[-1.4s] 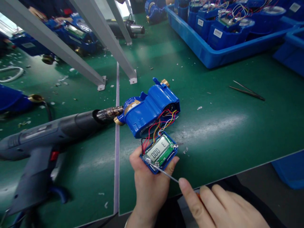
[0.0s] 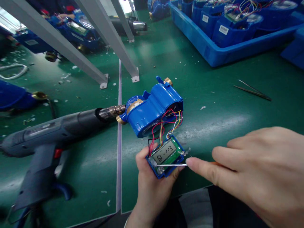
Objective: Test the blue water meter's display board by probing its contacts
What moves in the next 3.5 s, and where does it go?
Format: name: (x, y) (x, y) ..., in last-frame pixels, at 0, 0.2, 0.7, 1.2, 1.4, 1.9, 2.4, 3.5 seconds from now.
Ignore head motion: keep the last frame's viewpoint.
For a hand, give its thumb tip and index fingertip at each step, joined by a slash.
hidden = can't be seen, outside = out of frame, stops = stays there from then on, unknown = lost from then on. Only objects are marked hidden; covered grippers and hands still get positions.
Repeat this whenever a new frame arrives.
orange and black screwdriver: (202, 165) (200, 160) (195, 157) (195, 172) (194, 180) (193, 187) (192, 185) (193, 176)
left hand: (178, 164)/(156, 148) (180, 166)/(159, 149) (179, 165)/(155, 149) (178, 163)/(155, 148) (178, 162)/(154, 147) (176, 159)/(151, 146) (175, 158)/(144, 142) (176, 160)/(149, 144)
right hand: (225, 177)/(195, 168) (212, 171)/(195, 155) (214, 163)/(187, 155) (217, 187)/(188, 170) (214, 191)/(186, 175) (208, 198)/(183, 181) (206, 196)/(183, 178) (209, 185)/(185, 171)

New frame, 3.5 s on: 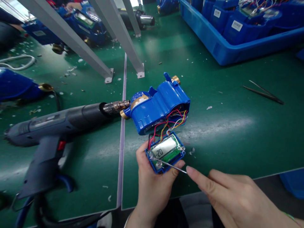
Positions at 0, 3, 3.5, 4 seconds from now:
LCD display board in blue casing: (166, 152) hidden hidden (162, 171)

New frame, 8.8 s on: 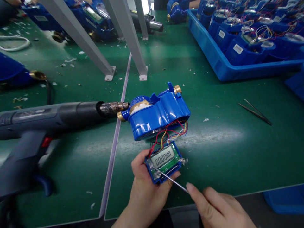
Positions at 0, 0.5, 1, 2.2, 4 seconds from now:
orange and black screwdriver: (194, 196) (192, 195) (192, 195) (190, 186) (196, 188)
right hand: (206, 204)/(187, 189) (202, 207)/(190, 186) (204, 205)/(189, 184) (206, 197)/(189, 177) (217, 206)/(195, 185)

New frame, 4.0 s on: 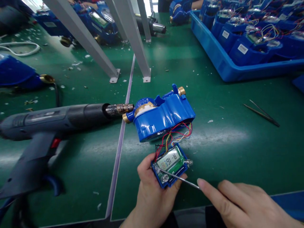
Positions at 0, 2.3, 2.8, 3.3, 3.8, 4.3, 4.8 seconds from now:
LCD display board in blue casing: (170, 165) (166, 167) (166, 166) (165, 163) (166, 163) (170, 168) (172, 171)
orange and black screwdriver: (203, 190) hidden (198, 196) (196, 191) (199, 192) (220, 192) (216, 177)
left hand: (176, 172)/(156, 156) (179, 175)/(153, 158) (179, 176)/(153, 158) (179, 172)/(153, 155) (179, 172)/(153, 154) (182, 183)/(160, 154) (183, 192)/(163, 154)

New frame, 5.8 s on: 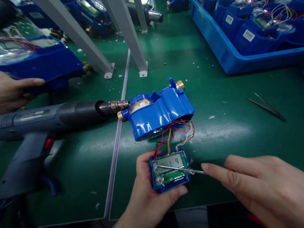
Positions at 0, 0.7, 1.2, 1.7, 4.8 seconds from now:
LCD display board in blue casing: (170, 170) (164, 171) (165, 177) hidden (155, 145)
orange and black screwdriver: (209, 174) (229, 158) (227, 131) (227, 128) (227, 128)
gray heat gun: (45, 123) (45, 123) (45, 123) (47, 133) hidden
left hand: (183, 187)/(159, 155) (172, 198)/(157, 154) (173, 204)/(159, 156) outside (168, 159)/(161, 140)
right hand: (241, 184)/(205, 172) (251, 175)/(224, 156) (237, 141)/(231, 124) outside unknown

